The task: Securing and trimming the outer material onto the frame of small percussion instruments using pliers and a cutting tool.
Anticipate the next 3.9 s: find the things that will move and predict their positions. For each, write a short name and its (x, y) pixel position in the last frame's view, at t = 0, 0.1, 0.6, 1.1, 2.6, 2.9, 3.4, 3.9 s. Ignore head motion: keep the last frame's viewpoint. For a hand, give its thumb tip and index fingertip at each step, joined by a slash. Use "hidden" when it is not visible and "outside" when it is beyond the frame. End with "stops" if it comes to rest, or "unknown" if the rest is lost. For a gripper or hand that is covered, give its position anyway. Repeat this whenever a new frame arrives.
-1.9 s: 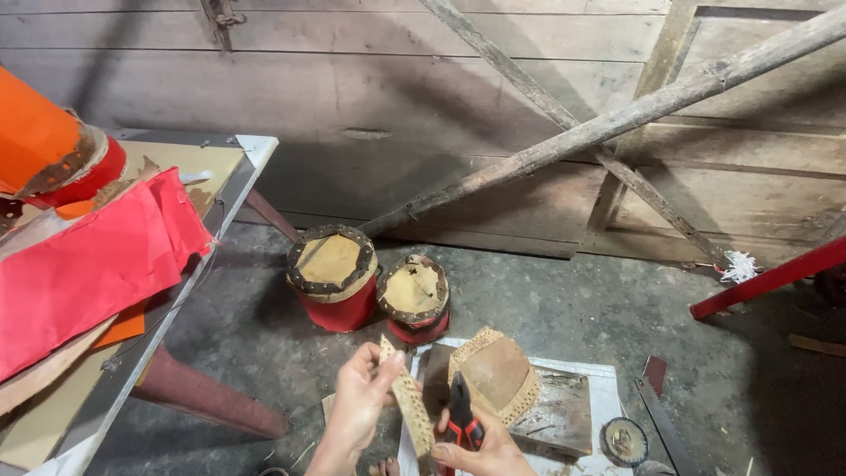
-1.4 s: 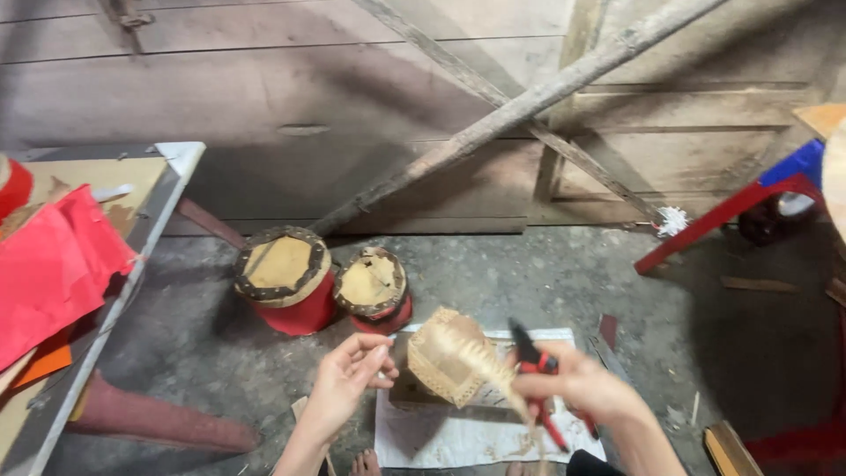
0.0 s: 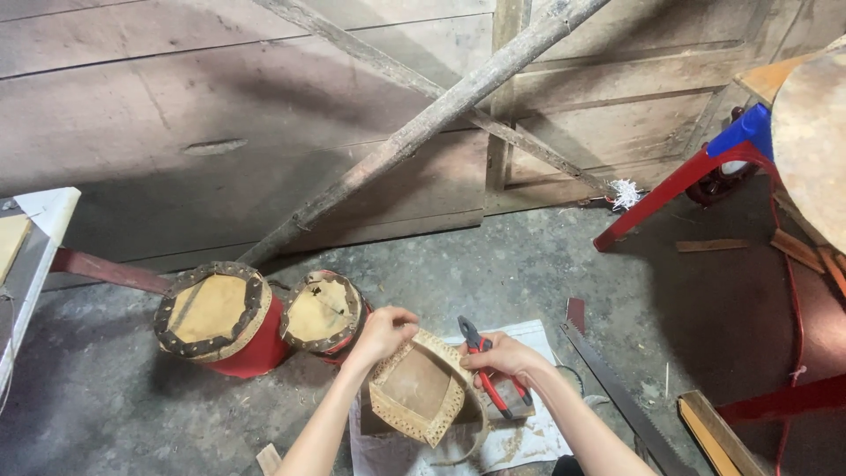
red and black pliers: (484, 360) (484, 359) (479, 358) (476, 360) (471, 349) stops
left hand: (413, 332)/(416, 322) (413, 332)/(416, 325) (412, 331)/(417, 329) (410, 335)/(420, 336) (422, 340)/(430, 339) (423, 339)/(432, 338) (397, 318)/(409, 309) (406, 335)/(408, 322)

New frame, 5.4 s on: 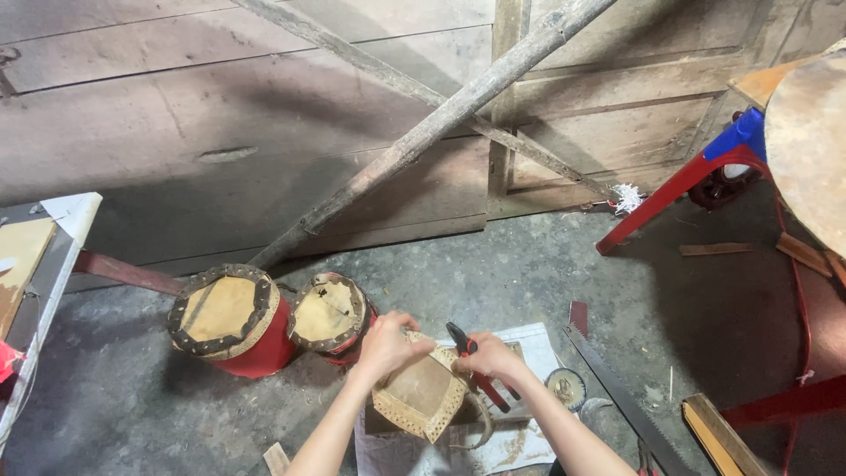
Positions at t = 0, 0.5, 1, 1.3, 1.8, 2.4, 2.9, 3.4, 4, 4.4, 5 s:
left hand: (430, 348)/(418, 335) (433, 351)/(436, 340) (435, 353)/(438, 343) (434, 354)/(438, 344) (432, 351)/(437, 346) (434, 351)/(439, 346) (399, 331)/(407, 329) (445, 382)/(431, 349) (399, 349)/(397, 326) (407, 350)/(406, 330) (401, 355)/(412, 327)
right hand: (457, 369)/(463, 361) (456, 365)/(461, 358) (442, 356)/(456, 354) (445, 354)/(459, 356) (446, 354)/(458, 356) (446, 355)/(454, 355) (442, 358)/(449, 353) (449, 354)/(453, 351) stops

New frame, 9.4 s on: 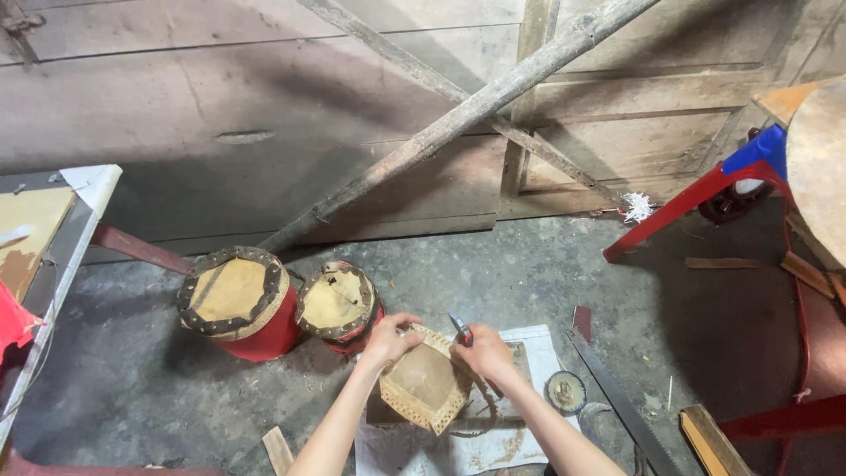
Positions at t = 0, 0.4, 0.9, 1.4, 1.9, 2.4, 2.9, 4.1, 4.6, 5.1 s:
left hand: (421, 341)/(421, 325) (423, 340)/(421, 328) (423, 340)/(416, 321) (413, 345)/(412, 329) (410, 344)/(420, 336) (431, 357)/(425, 333) (435, 356)/(425, 336) (433, 350)/(425, 331) (439, 359)/(425, 333) (445, 374)/(425, 335)

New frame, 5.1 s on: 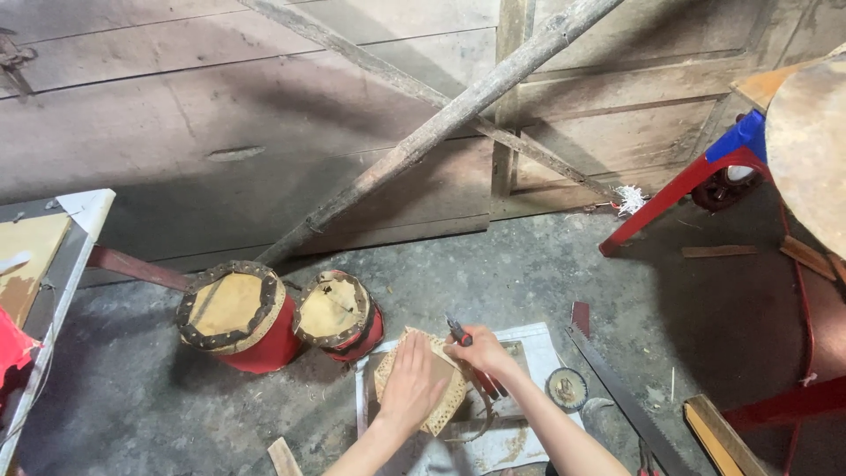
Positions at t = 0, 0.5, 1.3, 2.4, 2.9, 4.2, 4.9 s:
red and black pliers: (465, 342) (464, 343) (491, 336) outside outside outside (642, 475)
left hand: (445, 379)/(423, 340) (454, 377)/(434, 345) (428, 379)/(438, 348) (426, 360)/(435, 347) (439, 386)/(433, 342) (442, 392)/(435, 345) (451, 398)/(442, 354)
right hand: (449, 350)/(451, 348) (450, 351)/(452, 349) (466, 324)/(477, 335) outside outside/(595, 475) outside unknown

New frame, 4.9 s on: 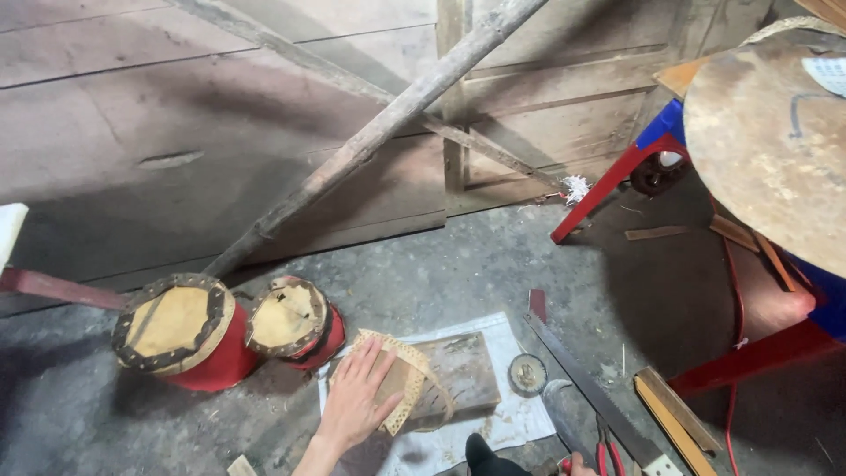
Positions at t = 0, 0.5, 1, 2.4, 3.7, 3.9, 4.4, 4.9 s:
perforated tan hide strip: (426, 369) (427, 365) (429, 370) (436, 387) (433, 381) (436, 385) (434, 383) (415, 367)
red and black pliers: (587, 450) (611, 418) (469, 359) (444, 359) (443, 362) (443, 366) (443, 356) (416, 329)

